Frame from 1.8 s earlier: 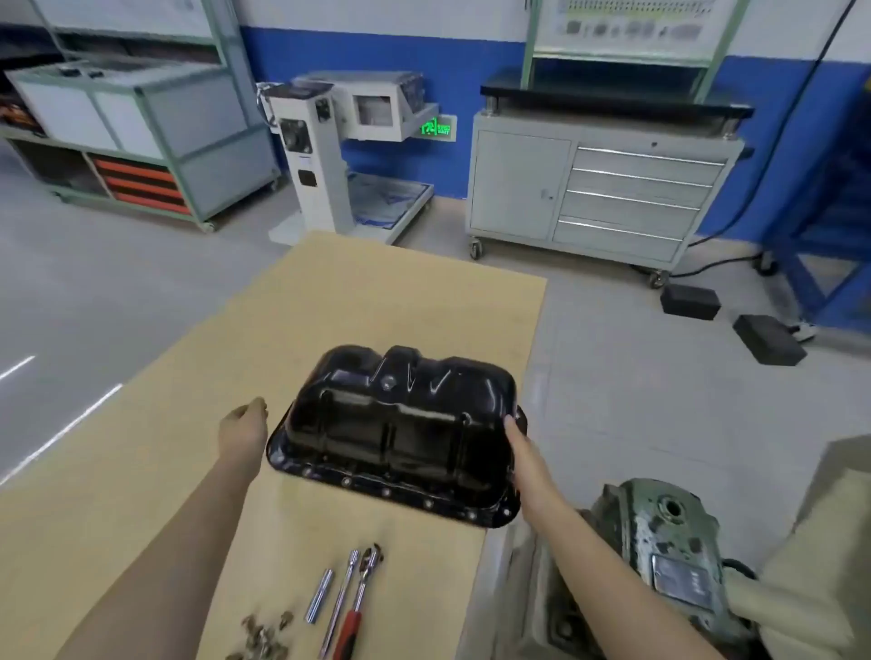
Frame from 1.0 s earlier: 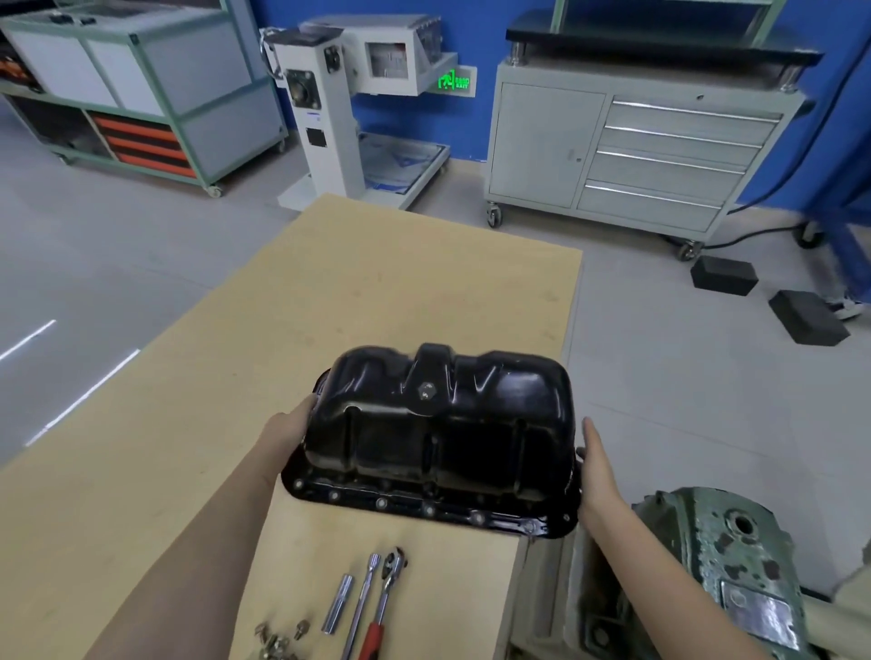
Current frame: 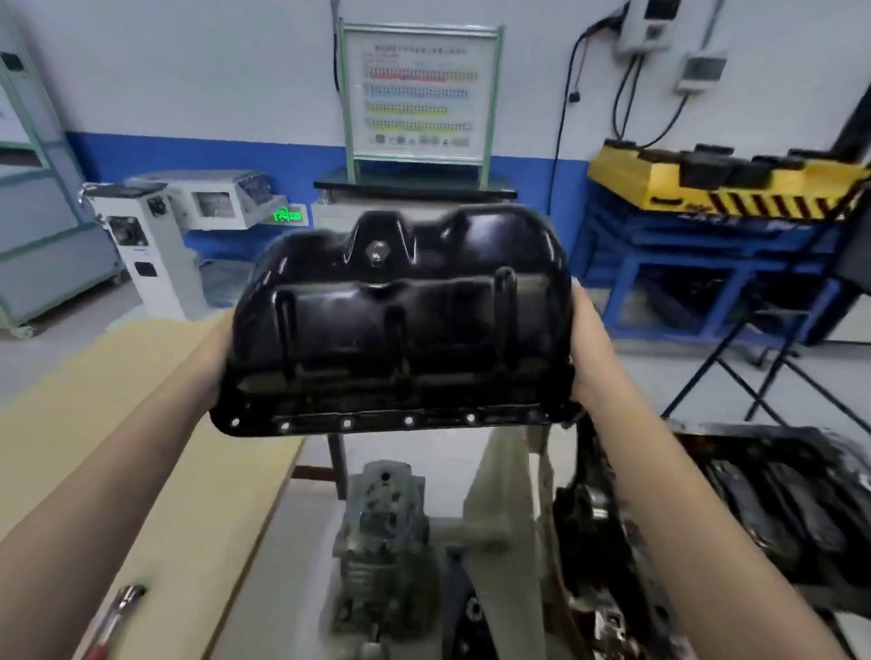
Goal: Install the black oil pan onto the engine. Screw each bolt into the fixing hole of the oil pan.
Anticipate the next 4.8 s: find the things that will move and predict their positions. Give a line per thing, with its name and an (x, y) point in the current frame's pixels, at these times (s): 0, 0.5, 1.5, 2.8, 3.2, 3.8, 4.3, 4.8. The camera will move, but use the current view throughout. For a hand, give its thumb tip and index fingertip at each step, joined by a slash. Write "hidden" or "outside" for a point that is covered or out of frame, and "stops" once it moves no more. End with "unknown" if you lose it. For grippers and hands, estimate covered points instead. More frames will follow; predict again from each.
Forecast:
black oil pan: (400, 324) (705, 407) (725, 470) (738, 478) stops
left hand: (267, 303)/(292, 327) (588, 393)/(612, 416) (635, 442)/(606, 469) (591, 466)/(595, 453) (444, 453)/(474, 447) outside outside outside
right hand: (558, 275)/(524, 292) outside outside outside (735, 397)/(753, 404) (115, 622)/(107, 628) outside outside

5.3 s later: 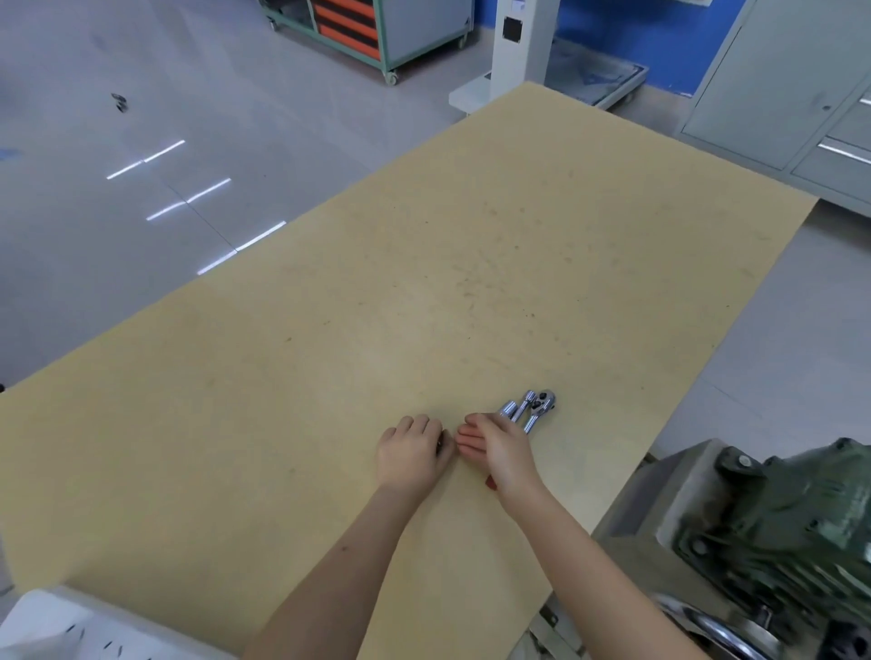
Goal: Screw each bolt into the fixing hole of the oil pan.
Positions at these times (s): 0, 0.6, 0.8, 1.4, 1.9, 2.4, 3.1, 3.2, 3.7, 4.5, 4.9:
bunch of small metal bolts: (441, 441) (418, 411) (411, 424) (394, 415) outside hidden hidden hidden hidden hidden hidden
small metal bolt: hidden hidden (415, 467) (431, 457) outside hidden hidden hidden outside hidden hidden
left hand: (443, 445)/(432, 458) (420, 398)/(417, 424) (401, 395)/(401, 408) (386, 379)/(392, 392) outside outside outside outside outside outside outside
right hand: (472, 420)/(461, 422) (450, 446)/(434, 449) (451, 438)/(438, 440) (434, 453)/(427, 452) outside unknown

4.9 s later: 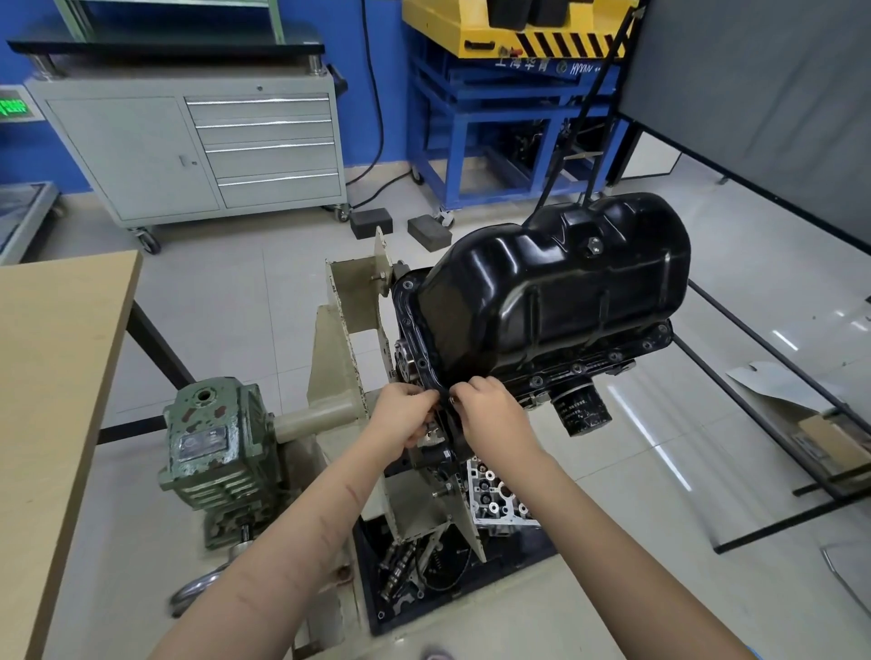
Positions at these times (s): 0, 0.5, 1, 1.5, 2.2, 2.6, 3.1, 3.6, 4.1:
right hand: (462, 392)/(451, 382) (458, 445)/(462, 422) (455, 447)/(460, 424) (450, 419)/(460, 404) (451, 399)/(455, 390) (464, 394)/(458, 388) (461, 395)/(455, 389) (458, 391)/(454, 385) (454, 390)/(449, 383)

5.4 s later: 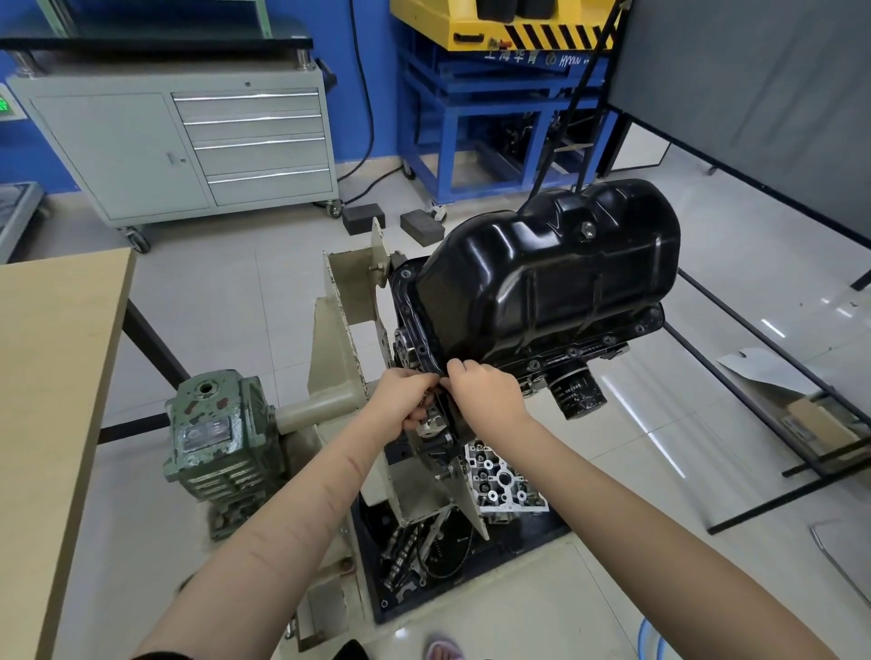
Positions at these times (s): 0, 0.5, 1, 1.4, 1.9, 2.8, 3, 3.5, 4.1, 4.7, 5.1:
left hand: (436, 379)/(435, 387) (437, 379)/(431, 388) (437, 380)/(431, 389) (431, 381)/(428, 387) (437, 378)/(432, 387) (435, 377)/(432, 386) (434, 376)/(431, 386) (436, 376)/(431, 386) (426, 377)/(435, 400) (507, 377)/(524, 402) (508, 383)/(525, 405)
right hand: (446, 403)/(467, 389) (448, 403)/(461, 392) (457, 370)/(454, 366) (453, 376)/(440, 362) (450, 417)/(469, 400) (437, 374)/(462, 368) (451, 375)/(455, 367) (446, 375)/(456, 366) (468, 360)/(484, 382) (511, 403)/(502, 398) (516, 398)/(514, 400)

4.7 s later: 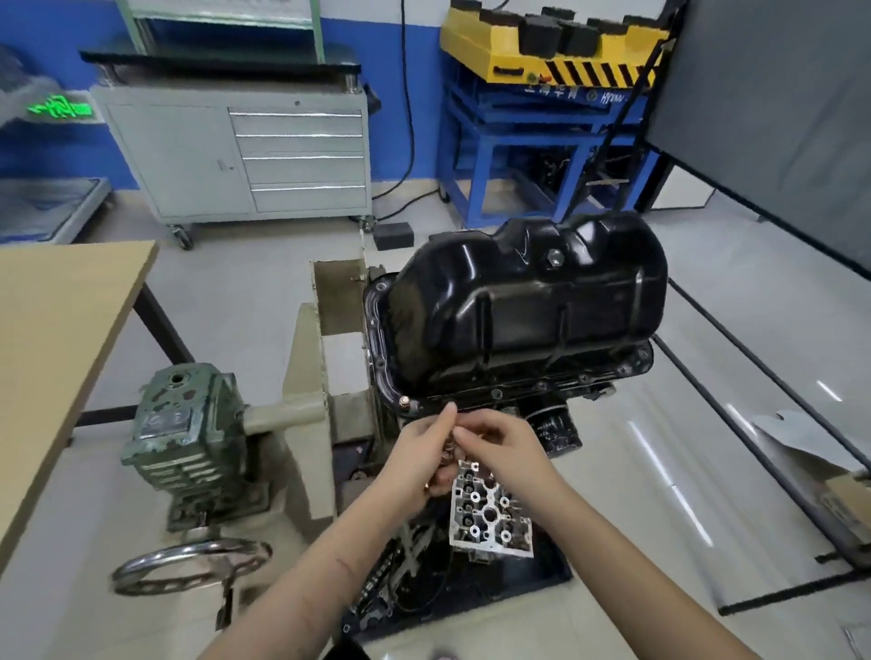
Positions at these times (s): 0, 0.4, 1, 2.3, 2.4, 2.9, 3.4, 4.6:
bunch of small metal bolts: (446, 455) (455, 457) (441, 447) (389, 422) (390, 424) (388, 417) (409, 411) (421, 416)
small metal bolt: hidden (462, 428) (463, 398) (449, 400) (449, 401) (451, 398) hidden (449, 399)
left hand: (455, 403)/(469, 432) (457, 410)/(470, 435) (443, 409)/(457, 426) (410, 404)/(404, 393) (410, 405)/(404, 394) (409, 399)/(403, 396) (421, 398)/(430, 391) (430, 406)/(448, 389)
right hand: (452, 431)/(442, 423) (460, 427)/(456, 428) (465, 395)/(458, 389) (436, 403)/(453, 403) (441, 401)/(452, 399) (438, 388)/(458, 387) (433, 404)/(458, 407) (444, 401)/(453, 399)

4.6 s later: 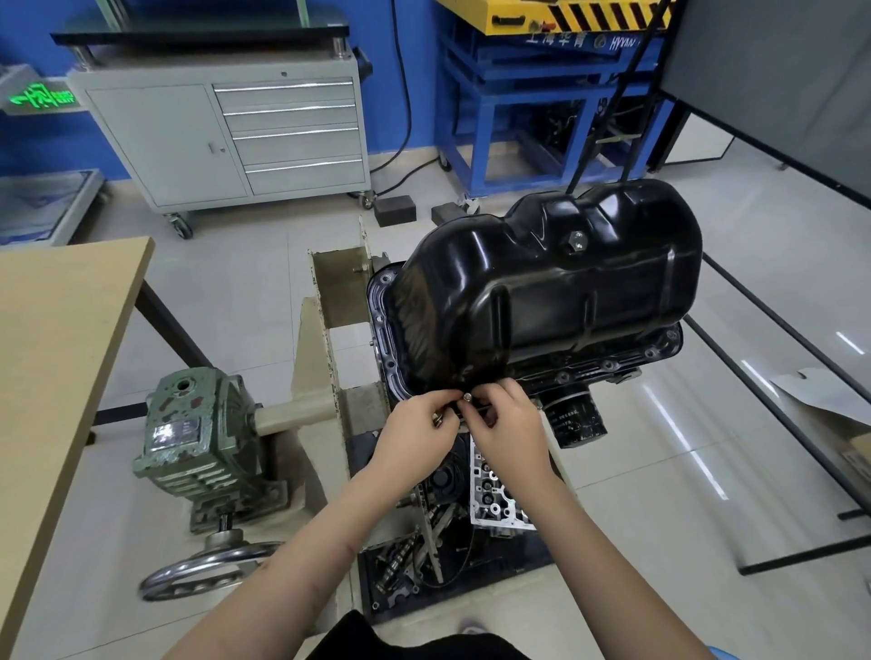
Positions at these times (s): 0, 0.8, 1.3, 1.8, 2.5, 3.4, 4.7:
bunch of small metal bolts: (438, 418) (437, 424) (433, 415) (433, 416) (386, 408) (413, 458) (500, 417)
small metal bolt: hidden hidden hidden hidden hidden (421, 430) (571, 383)
left hand: (448, 407)/(465, 386) (446, 412)/(466, 391) (443, 407)/(460, 392) (442, 405)/(461, 393) (404, 390)/(418, 391) (417, 387)/(445, 413) (501, 395)/(529, 402)
right hand: (461, 400)/(470, 396) (460, 391)/(477, 394) (455, 393)/(478, 392) (456, 395)/(473, 393) (463, 393)/(468, 389) (413, 437)/(409, 416) (561, 388)/(568, 379)

